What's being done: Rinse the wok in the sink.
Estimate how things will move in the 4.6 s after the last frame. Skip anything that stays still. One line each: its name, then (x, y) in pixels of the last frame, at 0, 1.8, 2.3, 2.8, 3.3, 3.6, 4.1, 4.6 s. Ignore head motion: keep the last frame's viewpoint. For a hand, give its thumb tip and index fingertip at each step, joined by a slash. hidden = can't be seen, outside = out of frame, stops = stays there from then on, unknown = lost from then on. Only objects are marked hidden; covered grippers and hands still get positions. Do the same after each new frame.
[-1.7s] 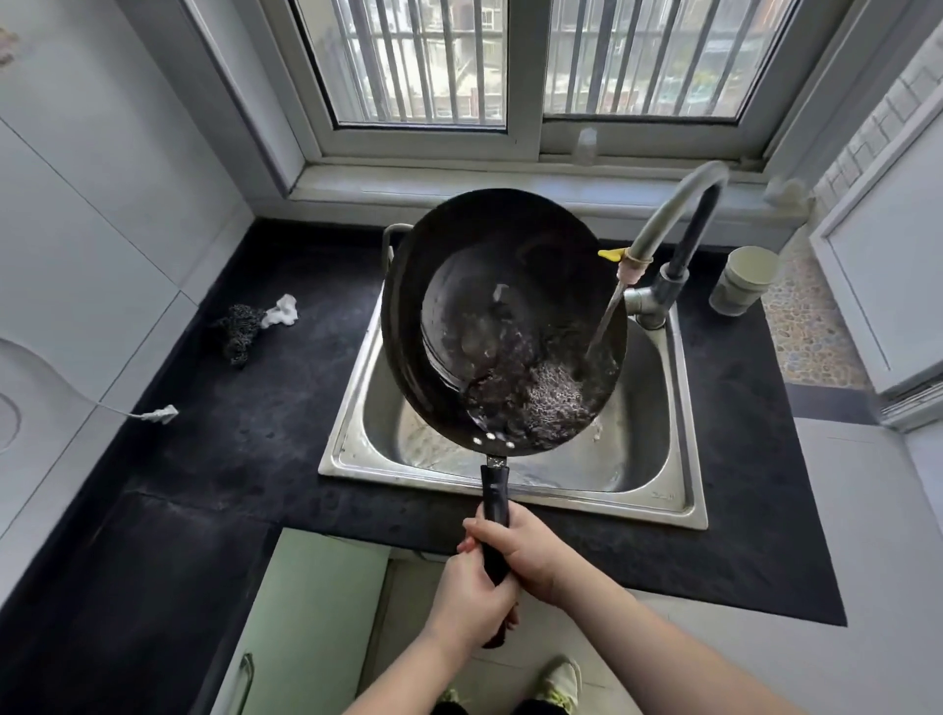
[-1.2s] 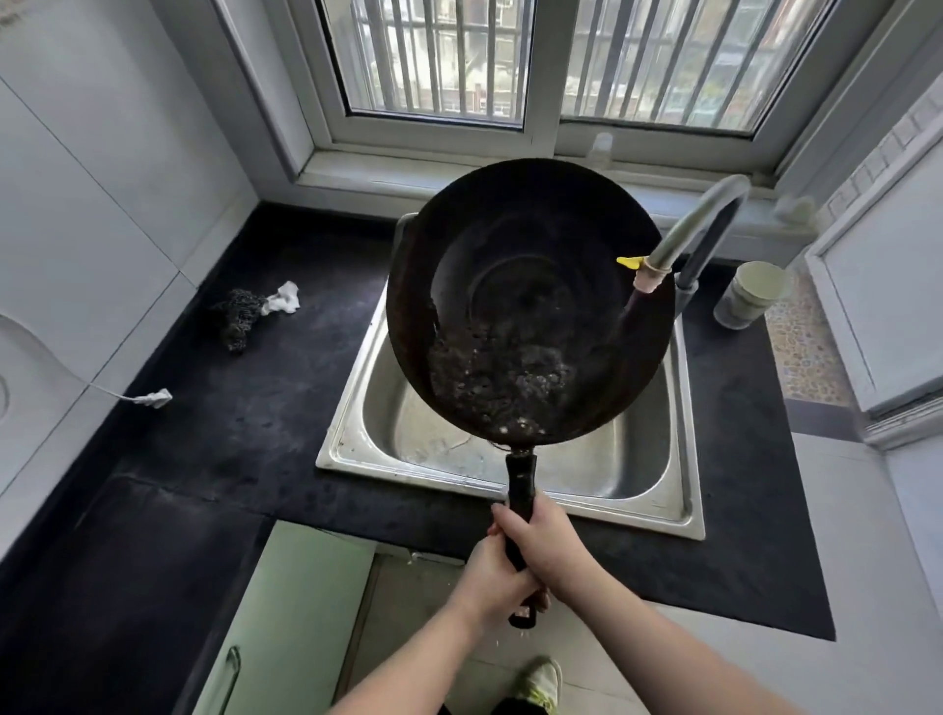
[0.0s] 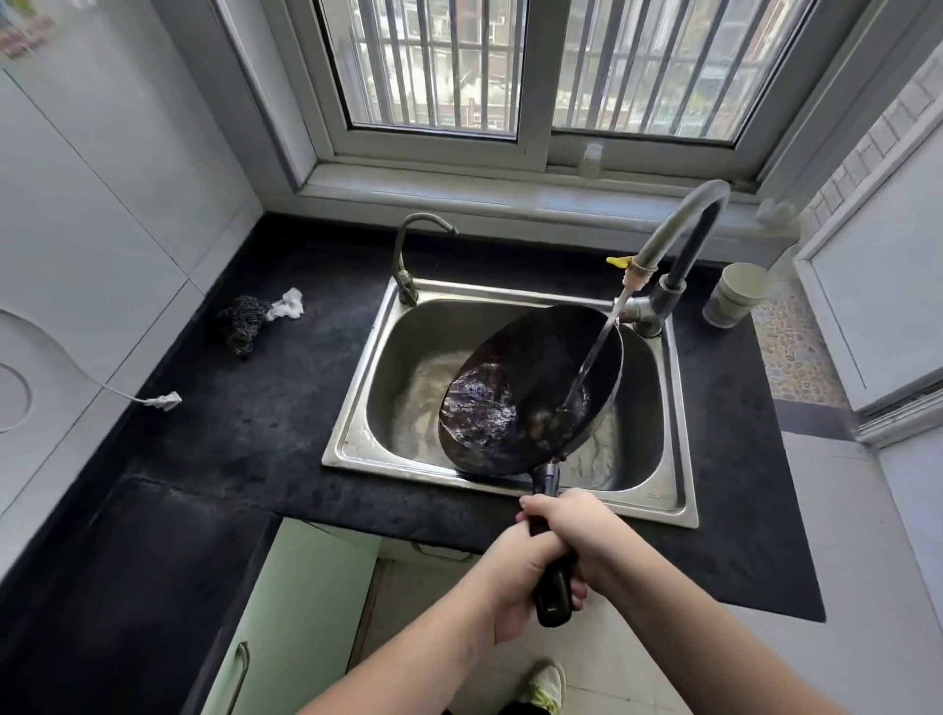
black wok: (530, 391) (505, 359) (529, 399) (554, 393) (581, 387) (585, 390) (575, 383) (581, 378)
left hand: (587, 543)/(586, 546) (408, 468)/(416, 451) (470, 489)/(468, 449) unknown
right hand: (521, 504)/(520, 522) (405, 413)/(405, 445) (451, 434)/(453, 456) unknown

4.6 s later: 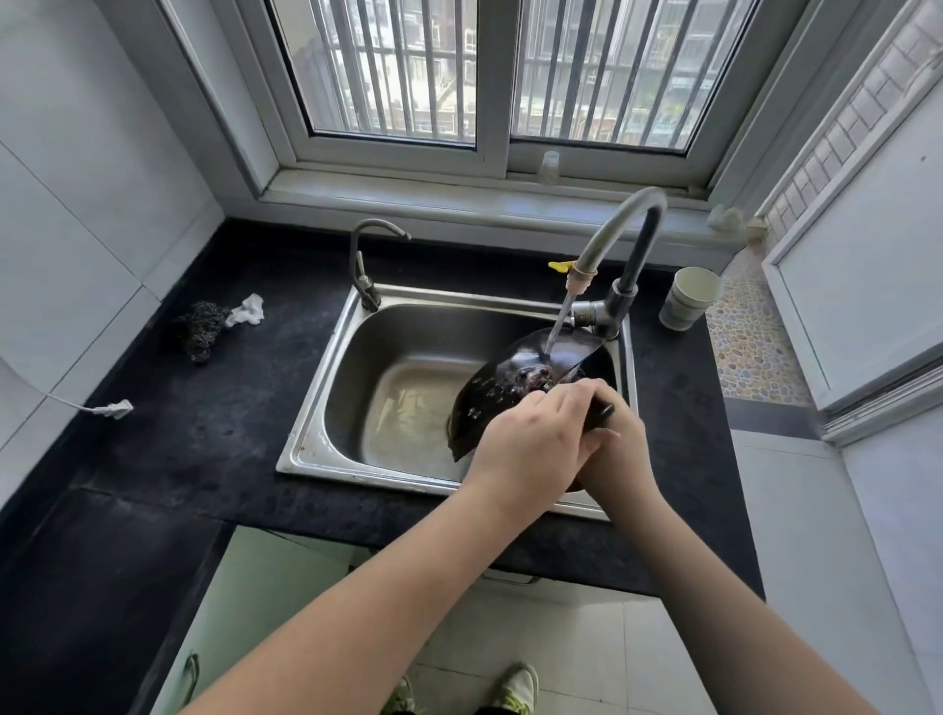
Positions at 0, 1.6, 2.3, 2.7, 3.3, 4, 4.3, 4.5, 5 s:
black wok: (519, 380) (507, 403) (519, 413) (512, 388) (525, 374) (557, 388) (547, 396) (535, 397) (529, 398)
left hand: (609, 426)/(586, 388) (541, 423)/(571, 442) (601, 414)/(635, 439) (599, 399)/(625, 426) (608, 403)/(631, 428) (617, 477)/(628, 502) (609, 496)/(620, 514) (599, 506)/(612, 527) (593, 526)/(604, 546)
right hand: (559, 416)/(559, 404) (586, 362)/(605, 363) (639, 454)/(661, 439) (634, 449)/(638, 441) (626, 442)/(638, 451) (605, 509)/(605, 536) (593, 525)/(588, 520) (587, 538)/(584, 543) (577, 564)/(574, 551)

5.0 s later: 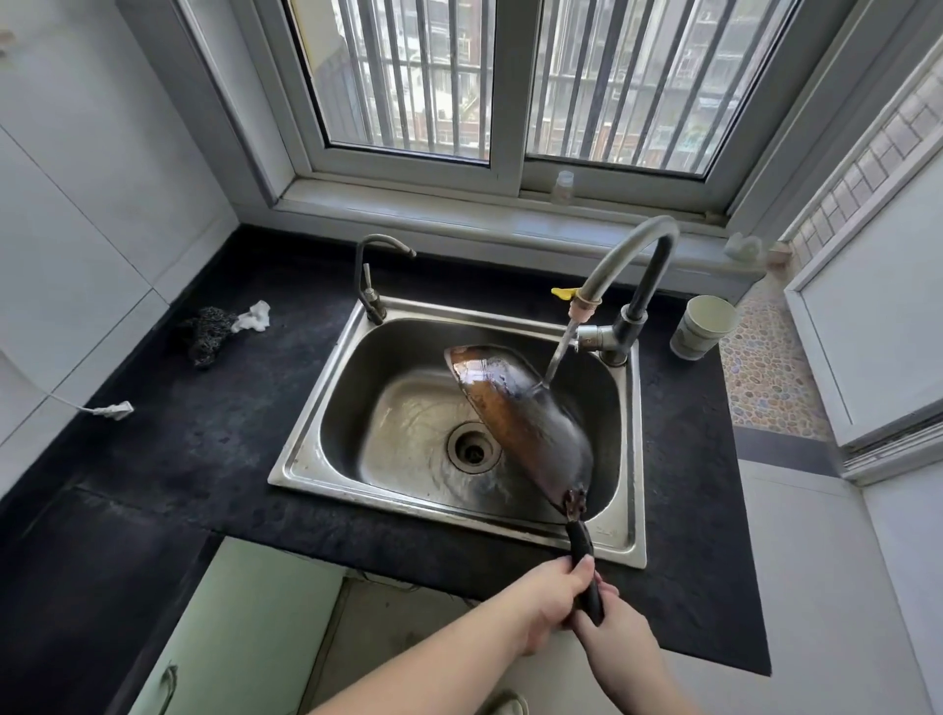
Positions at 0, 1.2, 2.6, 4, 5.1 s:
black wok: (528, 425) (551, 416) (510, 440) (517, 449) (513, 462)
left hand: (587, 564)/(598, 587) (610, 567)/(618, 580) (594, 534)/(612, 568) (607, 521)/(623, 546) (567, 579)/(585, 607)
right hand: (567, 605)/(565, 589) (583, 614)/(579, 590) (573, 577)/(587, 570) (586, 552)/(595, 541) (535, 624)/(532, 633)

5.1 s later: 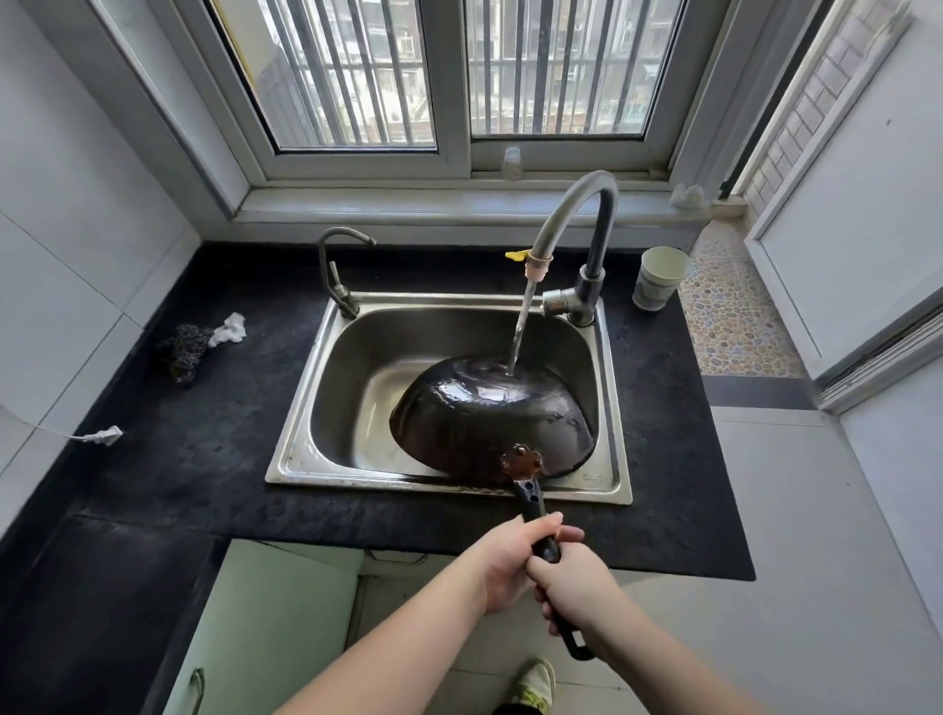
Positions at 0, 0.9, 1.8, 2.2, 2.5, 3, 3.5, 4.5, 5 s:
black wok: (494, 422) (428, 414) (455, 409) (447, 395) (447, 399) (446, 404) (414, 396) (429, 393) (421, 381)
left hand: (557, 520)/(577, 542) (487, 494)/(482, 518) (497, 497)/(487, 505) unknown
right hand: (532, 562)/(530, 570) (449, 539)/(450, 546) (455, 521)/(449, 521) (364, 472)/(366, 482) unknown

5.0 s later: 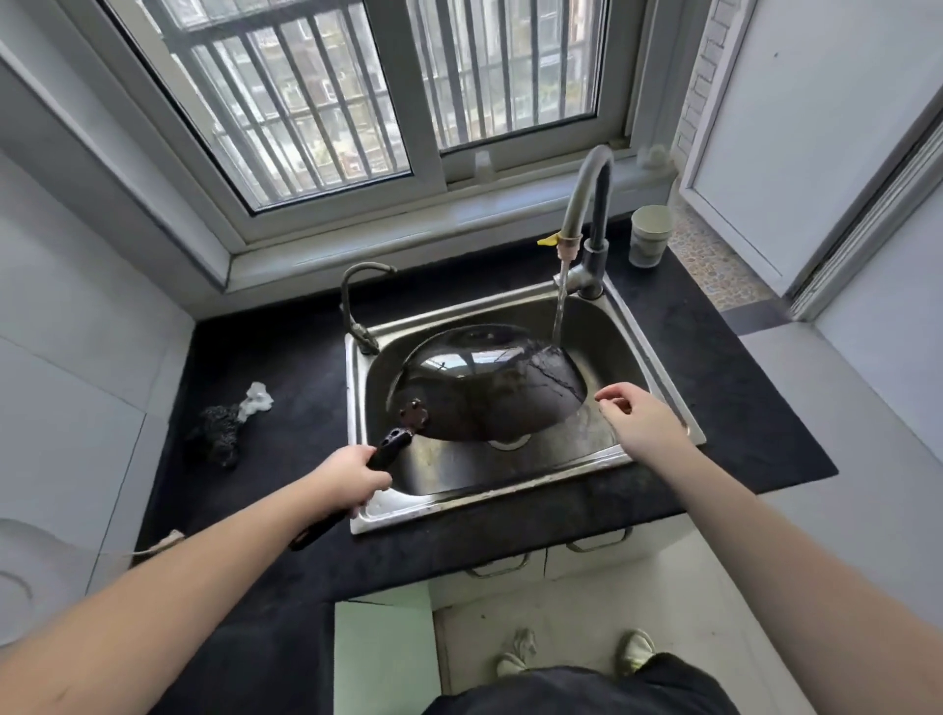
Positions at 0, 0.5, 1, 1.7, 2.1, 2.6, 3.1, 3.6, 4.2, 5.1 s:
black wok: (483, 386) (477, 380) (518, 359) (512, 349) (520, 348) (508, 352) (503, 342) (520, 344) (517, 349) (512, 359)
left hand: (381, 483)/(378, 480) (418, 497)/(399, 496) (496, 480)/(483, 482) (545, 456)/(511, 478) (559, 452)/(545, 464) (549, 459)/(536, 471) (554, 467)/(524, 482) (552, 471)/(533, 476) unknown
right hand: (603, 400)/(594, 402) (617, 362)/(607, 362) (609, 299)/(599, 302) (547, 284)/(568, 291) (557, 285)/(570, 287) (573, 280)/(590, 288) (614, 324)/(636, 345) (615, 370)/(635, 390) (595, 404)/(613, 420) (592, 443)/(607, 455)

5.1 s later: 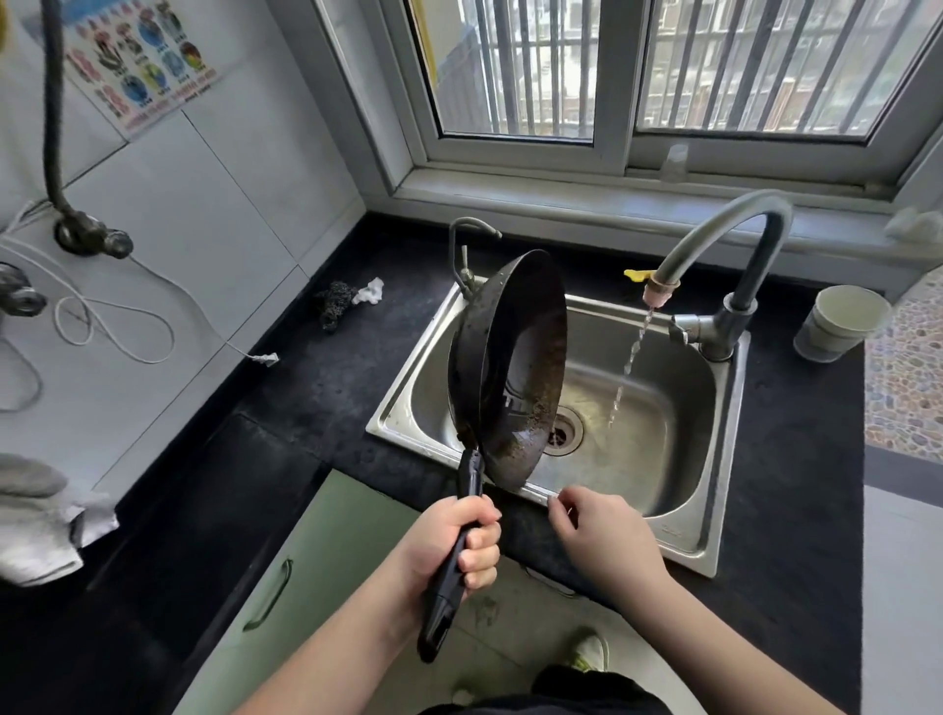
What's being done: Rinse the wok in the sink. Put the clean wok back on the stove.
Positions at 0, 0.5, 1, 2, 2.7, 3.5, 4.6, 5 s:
black wok: (507, 370) (508, 382) (375, 494) outside hidden hidden hidden hidden
left hand: (497, 517)/(472, 525) (482, 546)/(460, 552) (413, 689)/outside outside unknown
right hand: (553, 490)/(567, 511) (523, 543)/(541, 577) outside outside unknown

